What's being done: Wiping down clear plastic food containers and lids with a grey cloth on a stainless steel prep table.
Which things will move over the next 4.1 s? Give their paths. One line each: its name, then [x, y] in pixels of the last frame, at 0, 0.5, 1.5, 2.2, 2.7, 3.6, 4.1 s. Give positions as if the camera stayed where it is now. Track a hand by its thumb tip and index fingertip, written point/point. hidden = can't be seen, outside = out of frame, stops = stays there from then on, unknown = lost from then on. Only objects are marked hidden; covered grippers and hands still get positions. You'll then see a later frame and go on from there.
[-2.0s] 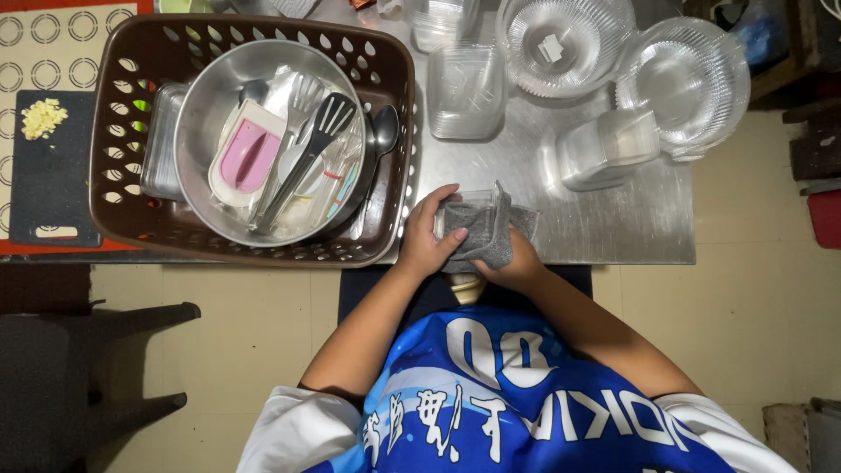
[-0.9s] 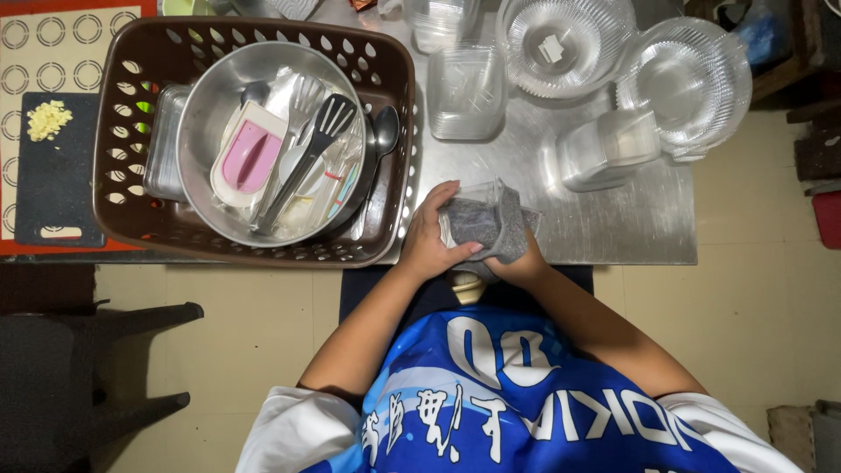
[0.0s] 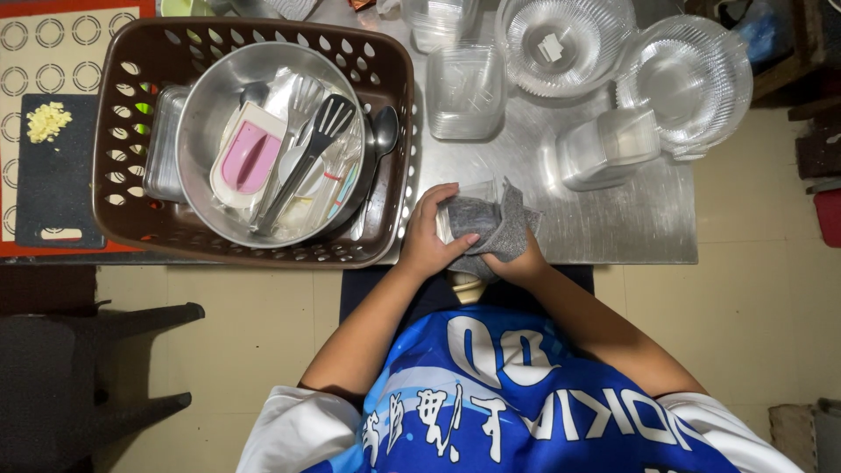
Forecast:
left hand: [477, 236]/[453, 189] [459, 220]/[452, 188] [471, 237]/[459, 187] [478, 253]/[456, 191] [481, 242]/[455, 181] [475, 241]/[451, 178] [479, 250]/[460, 192]
right hand: [481, 251]/[481, 228] [473, 257]/[471, 226] [469, 260]/[461, 232] [473, 263]/[467, 240] [489, 255]/[492, 214] [477, 256]/[465, 234] [474, 265]/[464, 236]

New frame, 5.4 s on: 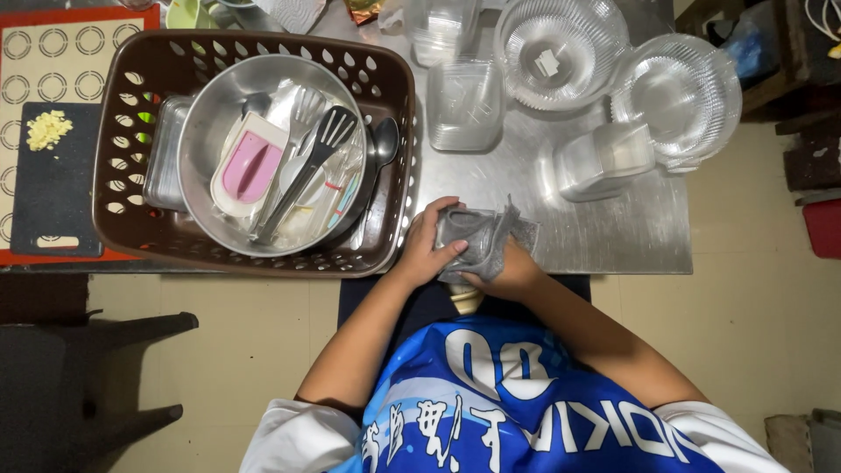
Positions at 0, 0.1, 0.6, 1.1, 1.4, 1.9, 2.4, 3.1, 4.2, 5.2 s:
grey cloth: [486, 242] [487, 240] [489, 245] [509, 252] [486, 247] [505, 253] [485, 246] [521, 230] [492, 246] [485, 218]
small clear square plastic container: [467, 238] [467, 237] [472, 241] [473, 241] [468, 241] [475, 243] [467, 241] [501, 259] [444, 241] [445, 237]
left hand: [468, 244]/[453, 199] [467, 241]/[454, 194] [470, 251]/[460, 201] [472, 250]/[461, 203] [465, 243]/[458, 202] [473, 247]/[466, 206] [464, 238]/[456, 202] [471, 244]/[469, 238] [407, 203]/[465, 206] [406, 198]/[464, 212]
right hand: [462, 275]/[455, 242] [461, 274]/[455, 241] [471, 278]/[458, 252] [485, 279]/[479, 242] [457, 283]/[447, 250] [476, 288]/[466, 259] [461, 279]/[448, 253] [531, 208]/[520, 209] [479, 309]/[488, 228] [474, 242]/[479, 211]

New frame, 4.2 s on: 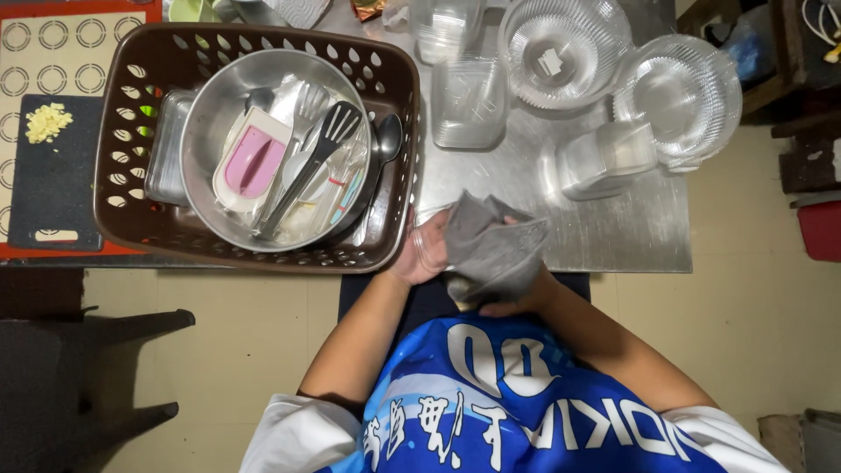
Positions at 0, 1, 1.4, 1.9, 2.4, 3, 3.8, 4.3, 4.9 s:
grey cloth: [493, 246] [485, 217] [472, 231] [434, 232] [477, 220] [482, 219] [474, 217] stops
small clear square plastic container: [444, 240] [445, 237] [440, 236] [434, 239] [459, 233] [460, 230] [463, 225] [463, 239] [456, 223]
left hand: [407, 202]/[466, 205] [406, 197]/[464, 212] [405, 197]/[459, 201] [407, 205]/[440, 202] [440, 214]/[470, 213] [445, 219]/[465, 206] [447, 227]/[469, 207] [442, 209]/[471, 204] [463, 221]/[474, 205]
right hand: [479, 308]/[489, 228] [474, 242]/[479, 211] [462, 271]/[453, 236] [433, 245]/[433, 218] [484, 219]/[477, 198] [478, 227]/[471, 200] [467, 194]/[493, 203] [481, 252]/[499, 205] [468, 272]/[466, 210]

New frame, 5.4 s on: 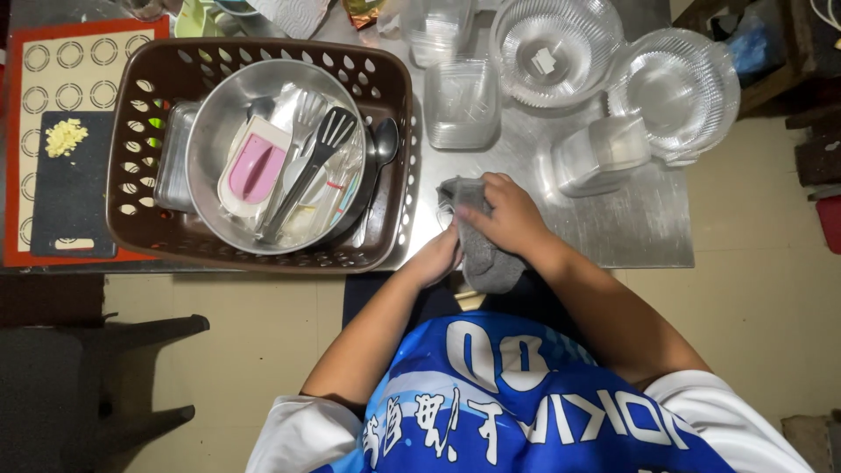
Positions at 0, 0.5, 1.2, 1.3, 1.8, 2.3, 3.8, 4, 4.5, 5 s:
grey cloth: [481, 239] [481, 231] [473, 250] [476, 249] [491, 244] [508, 240] [501, 242] stops
small clear square plastic container: [460, 221] [462, 222] [468, 237] [466, 233] [478, 236] [484, 242] [436, 4] [436, 5] [434, 4] [429, 17]
left hand: [456, 222]/[467, 252] [438, 202]/[476, 203] [487, 257]/[490, 246] [490, 258]/[494, 248] [494, 245]/[496, 222] [488, 269]/[508, 224] [437, 44]/[457, 14] [433, 47]/[457, 22] [425, 43]/[452, 28] [421, 68]/[445, 52]
right hand: [458, 214]/[472, 198] [477, 195]/[494, 202] [454, 227]/[475, 224] [453, 221]/[469, 222] [493, 240]/[489, 206] [517, 209]/[513, 213] [506, 220]/[504, 216] stops

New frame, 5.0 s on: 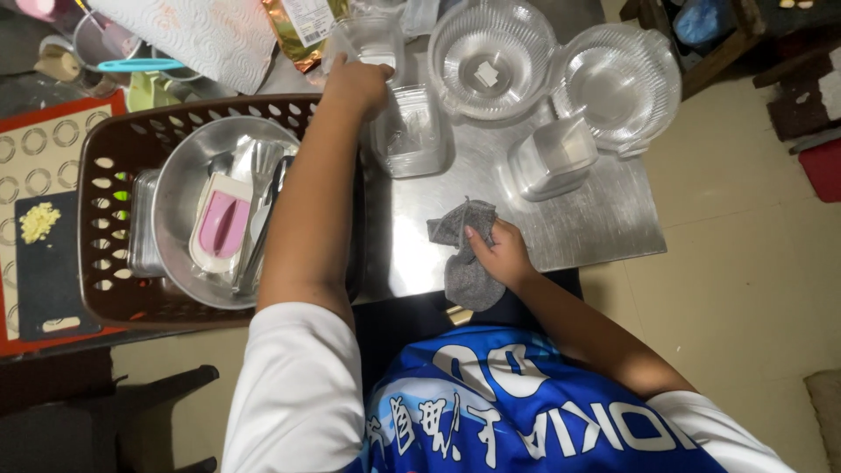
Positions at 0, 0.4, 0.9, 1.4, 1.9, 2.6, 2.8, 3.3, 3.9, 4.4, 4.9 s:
grey cloth: [468, 252] [468, 252] [467, 251] [463, 254] [468, 283] [472, 290] [475, 288] [475, 285] [475, 258] [487, 243] [460, 261]
small clear square plastic container: [562, 148] [562, 148] [562, 148] [562, 148] [562, 148] [560, 154] [568, 150] [552, 129] [430, 240] [448, 237] [454, 251]
left hand: [368, 94]/[390, 74] [360, 102]/[388, 78] [371, 92]/[385, 81] [382, 77]/[387, 30] [578, 202]/[594, 135] [576, 184]/[582, 145] [585, 181]/[593, 144] [573, 161]/[571, 115] [393, 239]/[395, 205] [432, 248]/[414, 213] [436, 254]/[425, 220]
right hand: [468, 231]/[467, 228] [469, 232]/[467, 230] [466, 233]/[465, 231] [463, 232]/[462, 229] [472, 240]/[480, 243] [470, 246]/[470, 238] [467, 242]/[469, 220] [467, 239]/[469, 226] [479, 226]/[475, 220] [514, 220]/[493, 214] [456, 308]/[441, 266]

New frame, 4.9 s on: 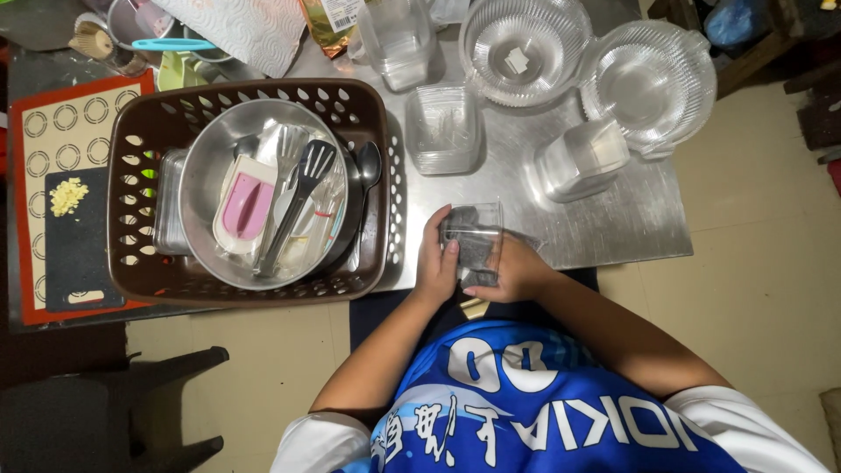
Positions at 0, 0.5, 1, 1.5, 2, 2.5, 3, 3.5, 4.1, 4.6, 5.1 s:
grey cloth: [478, 250] [476, 245] [476, 245] [479, 269] [469, 246] [477, 271] [484, 274] [474, 243] [490, 254] [472, 238] [483, 248]
small clear square plastic container: [473, 239] [473, 239] [471, 233] [468, 241] [464, 245] [463, 239] [475, 247] [466, 244] [475, 239] [468, 237] [487, 210]
left hand: [455, 241]/[446, 207] [456, 240]/[447, 208] [456, 239]/[441, 203] [463, 248]/[453, 216] [450, 234]/[453, 214] [455, 243]/[442, 204] [464, 250]/[450, 209] [447, 234]/[448, 204] [485, 270]/[447, 217] [449, 238]/[435, 200] [477, 332]/[460, 290]
right hand: [472, 296]/[459, 253] [465, 288]/[458, 247] [468, 273]/[458, 249] [470, 276]/[475, 268] [468, 286]/[456, 253] [466, 273]/[459, 265] [486, 232]/[467, 239] [459, 293]/[467, 258] [495, 225]/[478, 230] [468, 269]/[463, 256] [477, 237]/[480, 221]

